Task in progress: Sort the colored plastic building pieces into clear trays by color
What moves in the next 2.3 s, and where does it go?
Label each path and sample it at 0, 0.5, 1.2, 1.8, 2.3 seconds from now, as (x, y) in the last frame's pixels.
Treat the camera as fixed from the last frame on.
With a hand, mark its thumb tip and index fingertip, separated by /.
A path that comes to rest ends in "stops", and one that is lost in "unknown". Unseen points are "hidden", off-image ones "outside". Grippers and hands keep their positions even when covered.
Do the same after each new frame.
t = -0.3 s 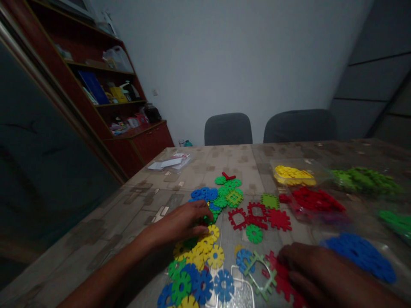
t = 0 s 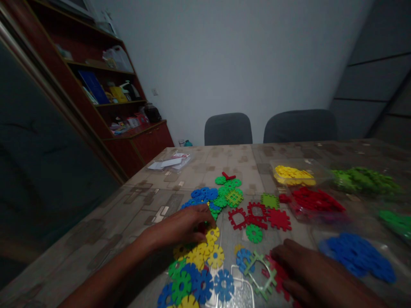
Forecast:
left hand: (206, 239)/(214, 233) (219, 241)/(228, 235) (206, 223)/(210, 223) (197, 234)/(202, 233) (201, 235)/(205, 232)
right hand: (285, 277)/(278, 275) (281, 273)/(273, 262) (262, 261)/(252, 255) (227, 246)/(224, 252) unknown

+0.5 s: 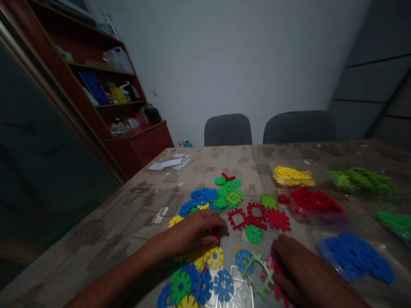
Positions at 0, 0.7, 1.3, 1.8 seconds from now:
left hand: (219, 242)/(227, 235) (206, 224)/(210, 223) (197, 235)/(202, 234) (200, 235)/(205, 232)
right hand: (281, 273)/(273, 262) (261, 262)/(252, 256) (227, 246)/(224, 252) unknown

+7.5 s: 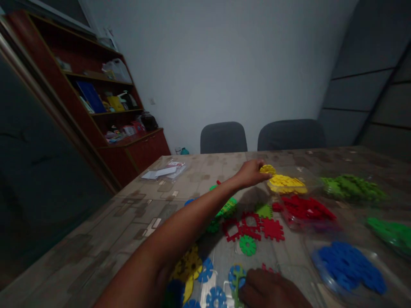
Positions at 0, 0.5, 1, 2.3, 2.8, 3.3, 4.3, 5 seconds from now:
green lattice square piece: (228, 207) (228, 207) (228, 207) (228, 207) (228, 207) (228, 207) (220, 235) (211, 263)
solid red square piece: (272, 229) (272, 229) (272, 229) hidden (236, 242) (236, 229) stops
solid green square piece: (264, 210) (264, 210) (264, 210) (264, 210) (264, 210) (264, 210) (244, 210) (245, 211)
red stick connector: (222, 186) (222, 186) (222, 186) (223, 186) (213, 223) stops
left hand: (271, 178)/(267, 177) (243, 179)/(247, 175) (183, 212)/(187, 204) (227, 193)/(228, 186) (197, 213)/(205, 204) outside/(193, 274) (216, 220)/(225, 220) (216, 262)/(221, 251)

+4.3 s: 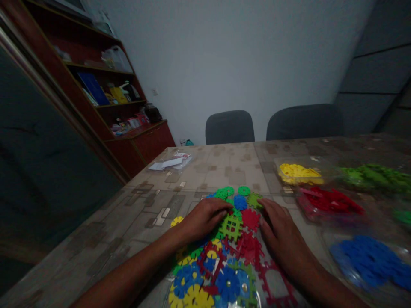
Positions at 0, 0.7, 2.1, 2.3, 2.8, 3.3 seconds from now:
green lattice square piece: (231, 226) (224, 255) (231, 266) stops
left hand: (226, 211)/(235, 211) (228, 252)/(232, 242) (211, 219)/(218, 220) (195, 245)/(207, 228) (206, 231)/(214, 230) (210, 232)/(212, 225)
right hand: (264, 215)/(260, 201) (266, 263)/(258, 254) (357, 189)/(345, 187) (338, 209)/(319, 199) unknown

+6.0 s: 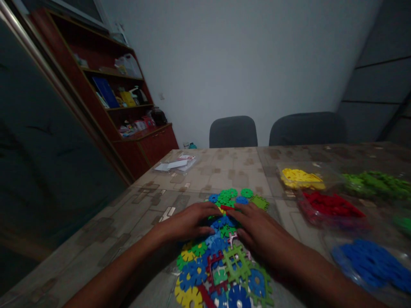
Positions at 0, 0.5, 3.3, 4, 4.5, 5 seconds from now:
green square frame piece: (258, 282) (258, 282) hidden (265, 265) (261, 272) hidden
green lattice square piece: (236, 264) (236, 264) hidden (246, 234) (244, 241) (249, 237)
red stick connector: (227, 209) (239, 211) stops
left hand: (216, 233)/(227, 216) (212, 221)/(218, 224) (209, 200)/(214, 198) (207, 209)/(211, 207) (207, 216)/(211, 212) (207, 216)/(211, 212)
right hand: (241, 233)/(225, 218) (245, 226)/(241, 230) unknown

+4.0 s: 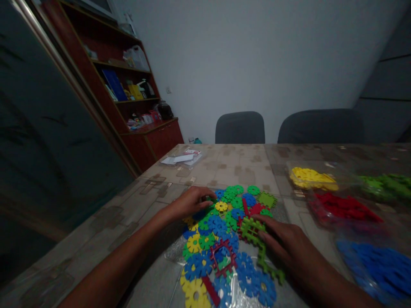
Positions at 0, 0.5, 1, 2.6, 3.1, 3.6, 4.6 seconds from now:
bunch of blue gear pieces: (248, 272) (248, 272) (249, 275) (260, 265) hidden hidden hidden
green square frame piece: (272, 263) (268, 270) hidden hidden (282, 276) (282, 276) hidden
left hand: (213, 204)/(216, 202) (212, 210)/(217, 206) (212, 210)/(217, 207) (213, 209)/(216, 207) (212, 210)/(216, 206) (206, 230)/(219, 211) (196, 210)/(200, 206)
right hand: (261, 232)/(249, 218) (265, 243)/(246, 227) (253, 297)/(241, 260) (263, 271)/(255, 267) unknown

